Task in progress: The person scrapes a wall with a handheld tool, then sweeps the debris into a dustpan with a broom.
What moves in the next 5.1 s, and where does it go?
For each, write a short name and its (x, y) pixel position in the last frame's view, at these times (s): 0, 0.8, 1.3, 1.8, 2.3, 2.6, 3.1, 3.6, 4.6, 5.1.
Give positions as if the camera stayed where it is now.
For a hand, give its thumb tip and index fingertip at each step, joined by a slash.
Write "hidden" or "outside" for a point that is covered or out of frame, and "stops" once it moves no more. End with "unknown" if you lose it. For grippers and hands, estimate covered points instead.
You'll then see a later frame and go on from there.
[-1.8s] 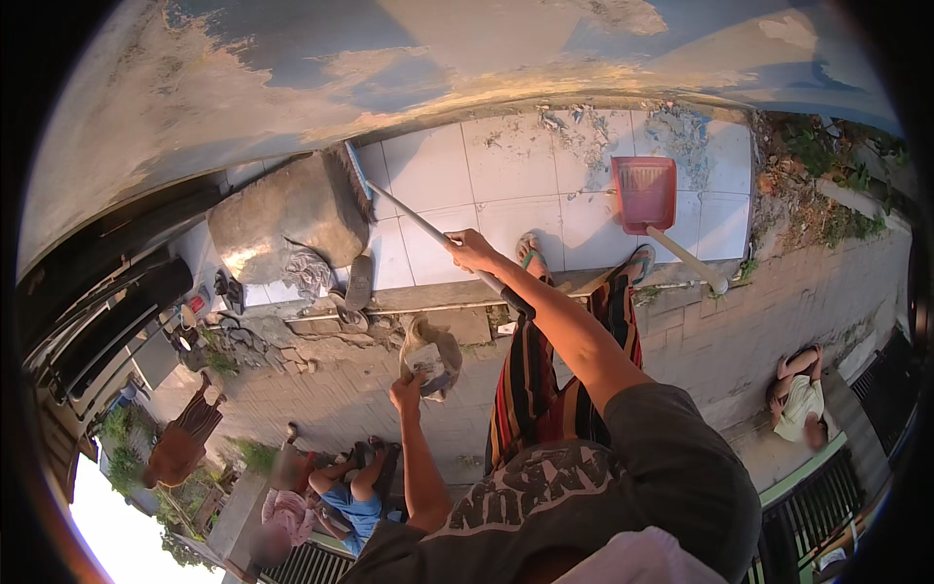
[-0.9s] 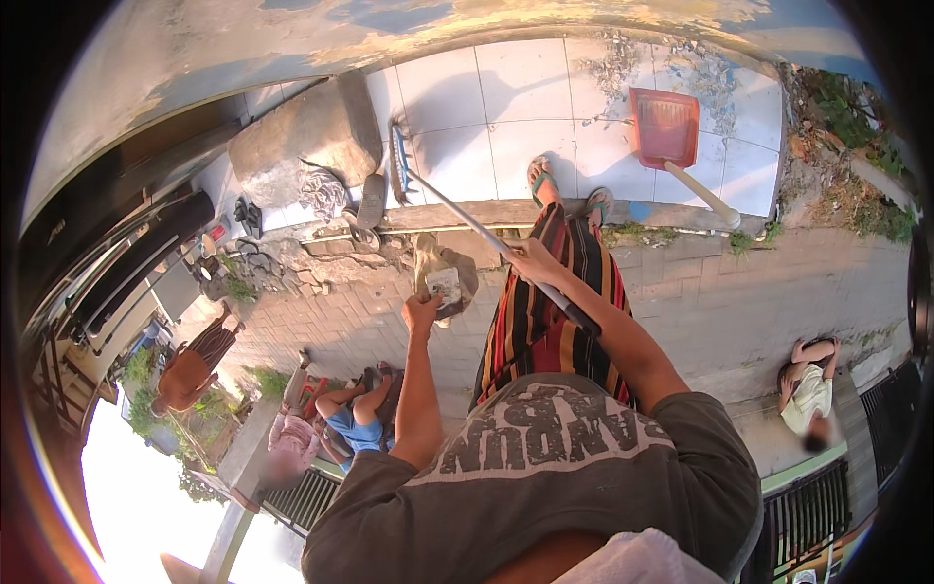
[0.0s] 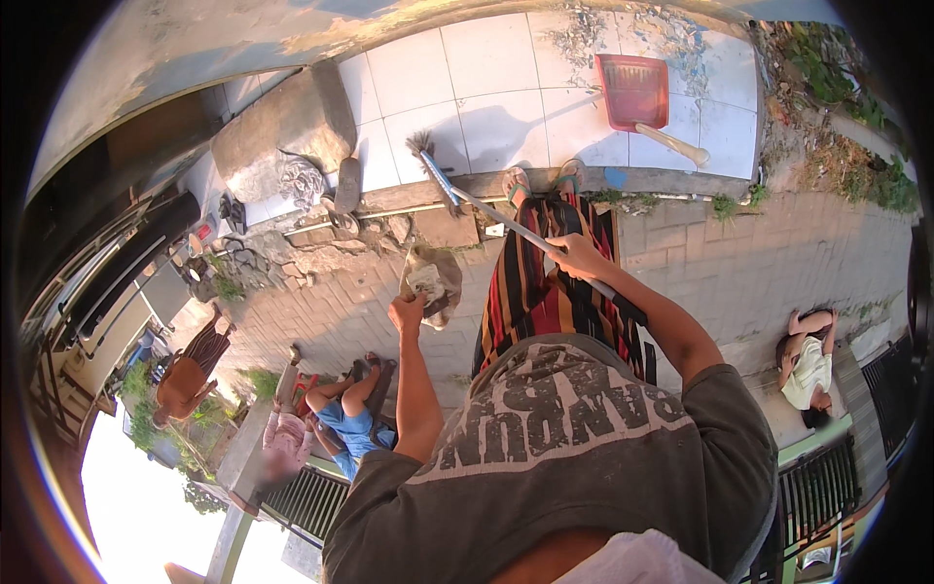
broom with blue head and grey handle: (489, 212) (554, 138) (351, 106) (518, 81) (750, 108) (789, 114) (764, 99) (751, 100) (731, 109) (722, 104)
red dustpan with long white handle: (635, 96) (635, 96) (635, 96) (635, 96) (635, 96) (635, 96) (635, 96) (633, 92) (629, 114) (589, 120)
crumpled brown cloth: (436, 280) (421, 232) (370, 158) (396, 129) stops
metal paint scraper: (422, 283) (391, 233) (351, 184) (365, 142) (544, 125) (664, 204) (678, 198) (655, 200) (626, 200) (581, 213)
left hand: (425, 294)/(414, 300) (393, 240)/(384, 245) (352, 189)/(343, 196) (363, 148)/(357, 142) (566, 96)/(570, 112) (678, 181)/(682, 135) (695, 178)/(693, 148) (664, 185)/(666, 148) (639, 173)/(638, 158) (590, 178)/(590, 163)
right hand: (554, 255)/(550, 242) (628, 240)/(631, 214) (402, 146)/(403, 139) (545, 170)/(551, 158) (747, 206)/(731, 198) (777, 148)/(768, 138) (750, 137)/(739, 132) (741, 139)/(728, 135) (733, 182)/(721, 178) (731, 187)/(723, 183)

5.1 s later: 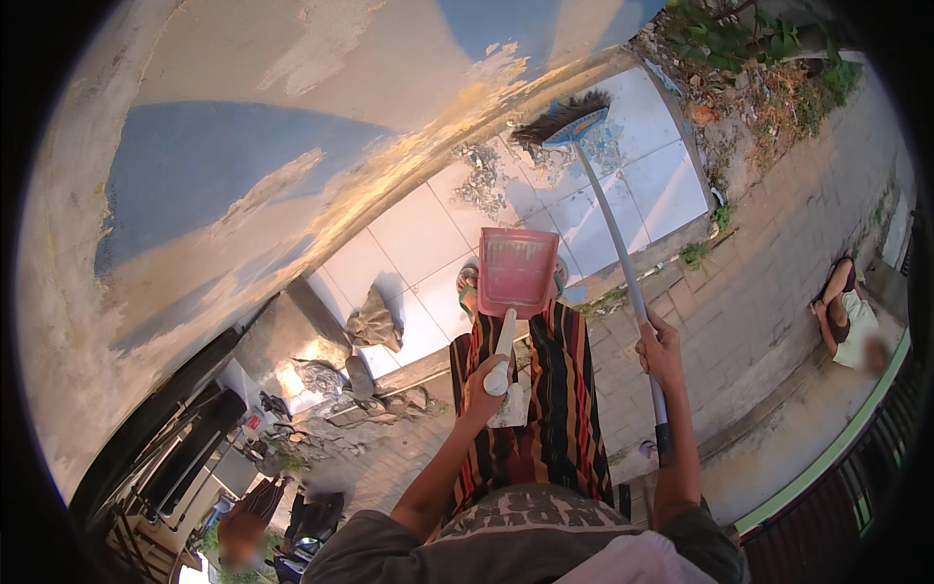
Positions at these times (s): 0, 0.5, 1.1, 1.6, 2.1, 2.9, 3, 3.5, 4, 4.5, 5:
broom with blue head and grey handle: (610, 222) (588, 226) (546, 226) (516, 230) (493, 247) (535, 275) (562, 263) (715, 182) (684, 189) (612, 214) (521, 269)
red dustpan with long white handle: (517, 273) (510, 263) (490, 268) (470, 278) (437, 284) (432, 282) (437, 275) (454, 255) (457, 245) (464, 235) (464, 240)
metal paint scraper: (509, 407) (497, 407) (496, 402) (470, 409) (435, 410) (407, 380) (417, 374) (424, 329) (438, 319) (450, 316) (450, 309)
left hand: (510, 371)/(505, 358) (498, 372)/(493, 359) (491, 368)/(484, 358) (463, 377)/(456, 366) (427, 380)/(418, 369) (409, 360)/(402, 346) (416, 352)/(412, 336) (429, 307)/(428, 292) (445, 296)/(442, 282) (451, 293)/(448, 279) (452, 287)/(448, 272)
right hand: (643, 319)/(641, 308) (627, 334)/(627, 318) (600, 336)/(591, 323) (549, 317)/(546, 303) (529, 321)/(524, 311) (582, 362)/(588, 344) (616, 372)/(620, 353) (786, 264)/(783, 242) (734, 246)/(733, 229) (696, 284)/(688, 258) (633, 344)/(624, 319)

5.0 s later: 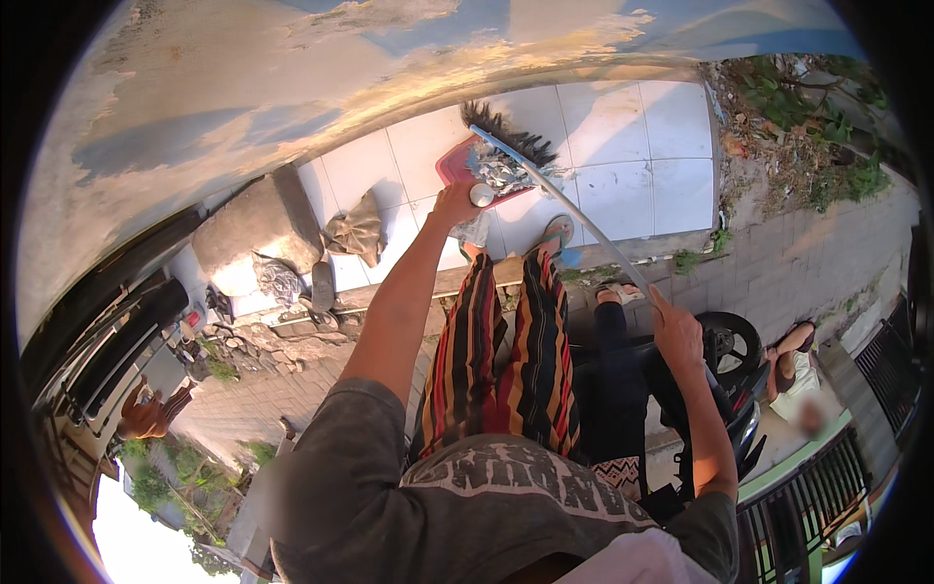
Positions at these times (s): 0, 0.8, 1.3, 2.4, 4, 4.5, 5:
broom with blue head and grey handle: (572, 209) (555, 246) (572, 297) (608, 308) (565, 209) stops
red dustpan with long white handle: (485, 171) (477, 161) (477, 162) (478, 162) (510, 168) stops
metal paint scraper: (471, 229) (468, 235) (457, 240) (460, 245) (437, 242) stops
left hand: (482, 207)/(482, 191) (479, 213)/(486, 201) (480, 224)/(480, 208) (481, 226)/(480, 211) (432, 204)/(427, 198) (428, 198)/(424, 193) (429, 197)/(425, 193)
right hand: (658, 311)/(656, 286) (602, 353)/(607, 337) (585, 446)/(596, 431) (594, 432)/(601, 423) (563, 256)/(591, 251) (565, 263)/(582, 255) (564, 259)/(577, 254)

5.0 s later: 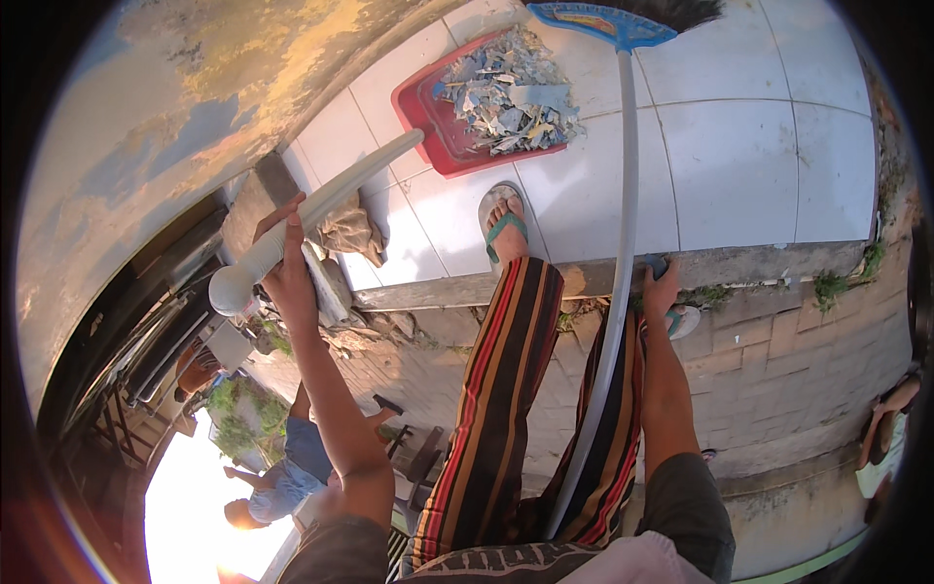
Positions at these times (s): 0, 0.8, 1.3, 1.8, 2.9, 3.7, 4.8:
broom with blue head and grey handle: (630, 190) (651, 189) (625, 215) (596, 144) (378, 221) (461, 157) (407, 175)
red dustpan with long white handle: (479, 107) (421, 113) (336, 142) (326, 157) (333, 154) (324, 159) (332, 195)
metal paint scraper: (325, 289) (332, 281) (347, 277) (351, 274) (350, 266) (342, 287) (356, 321)
left hand: (293, 215)/(296, 204) (320, 224)/(311, 204) (316, 227)/(312, 215) (320, 229)/(314, 220) (321, 219)/(313, 210) (311, 245)/(306, 237) (325, 286)/(322, 279)
right hand: (650, 266)/(670, 260) (629, 302)/(662, 263) (669, 372)/(693, 318) (663, 258)/(675, 196) (445, 397)/(460, 369) (495, 268)/(526, 232) (433, 268)/(462, 221)

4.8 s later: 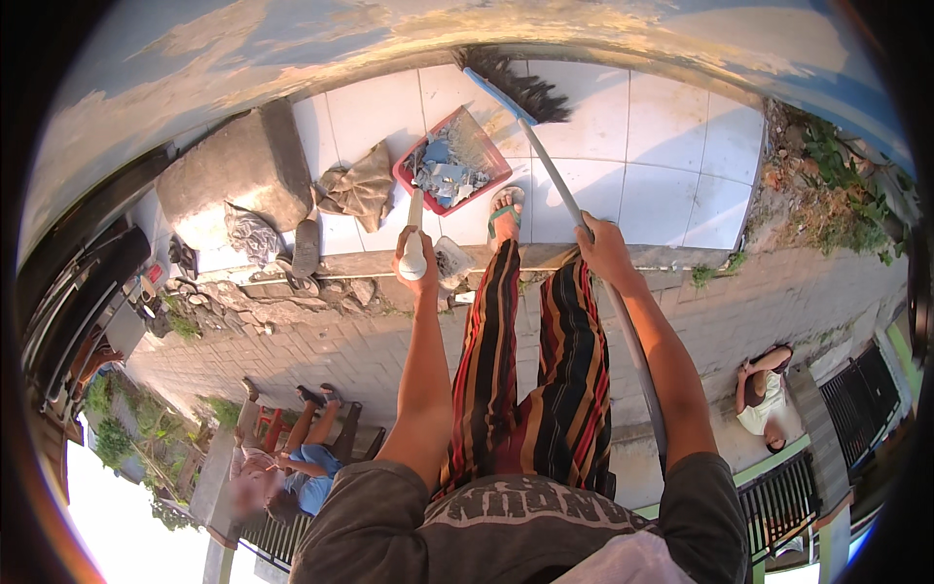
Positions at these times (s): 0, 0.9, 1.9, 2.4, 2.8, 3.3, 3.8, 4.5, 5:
broom with blue head and grey handle: (556, 178) (498, 157) (504, 247) (490, 172) (508, 241) (472, 282) (493, 260) (635, 318) (770, 213)
red dustpan with long white handle: (451, 164) (434, 187) (430, 220) (426, 229) (416, 238) (417, 238) (424, 230) (538, 127) (615, 149)
metal paint scraper: (451, 263) (442, 283) (439, 285) (437, 305) (433, 304) (431, 302) (418, 307) (377, 308) (465, 451)
left hand: (421, 233)/(415, 227) (412, 264)/(406, 260) (410, 267)/(401, 263) (405, 294)/(398, 291) (402, 292)/(395, 289) (402, 290)/(391, 285) (393, 295)/(392, 292) (379, 291)/(368, 275) (454, 407)/(438, 380)
right hand: (574, 228)/(580, 209) (542, 222)/(544, 200) (536, 289)/(541, 275) (519, 210)/(519, 199) (556, 289)/(558, 269) (507, 323)/(510, 310) (517, 300)/(523, 297) (651, 385)/(650, 358) (769, 242)/(766, 241)

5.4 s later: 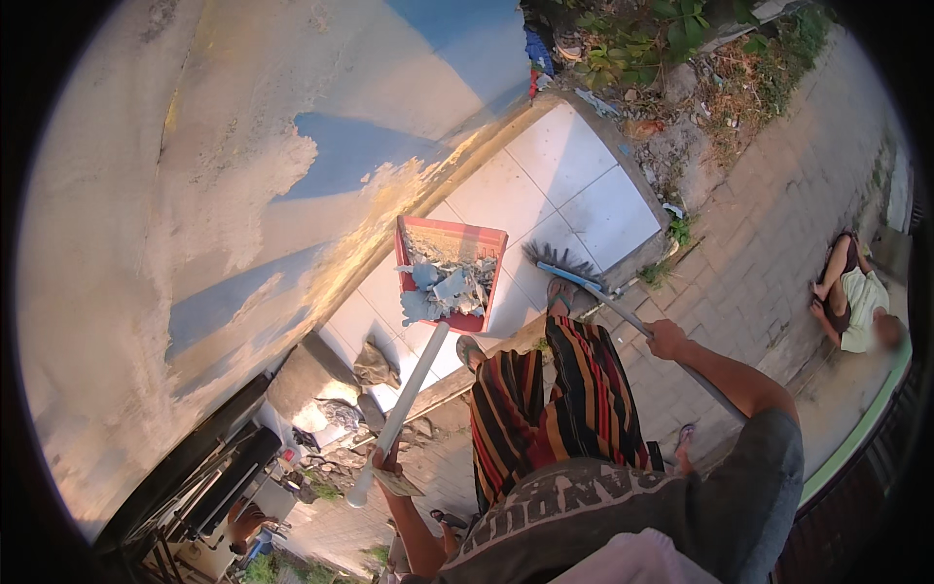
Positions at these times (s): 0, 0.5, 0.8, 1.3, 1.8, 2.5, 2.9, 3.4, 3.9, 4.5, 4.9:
broom with blue head and grey handle: (625, 312) (628, 180) (615, 303) (660, 146) (639, 241) (621, 172) (584, 177) (593, 130) (593, 83) (588, 51) (571, 33)
red dustpan with long white handle: (448, 277) (501, 235) (506, 247) (546, 205) (597, 117) (631, 35) (610, 16) outside outside outside hidden
metal paint scraper: (395, 480) (394, 458) (402, 502) (494, 493) (554, 411) (634, 220) (622, 239) (559, 174) (582, 127) (579, 88) hidden
left hand: (376, 451)/(372, 441) (380, 419)/(375, 413) (391, 456)/(384, 450) (467, 445)/(454, 443) (524, 351)/(511, 346) (602, 170)/(588, 164) (621, 185)/(607, 175) (588, 124)/(606, 150) (602, 92)/(614, 103) (592, 51)/(607, 64) (564, 36)/(580, 44)
right hand: (651, 340)/(648, 327) (649, 223)/(652, 210) (567, 277)/(562, 274) (662, 145)/(659, 151) (648, 269)/(647, 262) (598, 138)/(589, 150) (592, 101)/(588, 110) outside/(581, 7) outside outside unknown

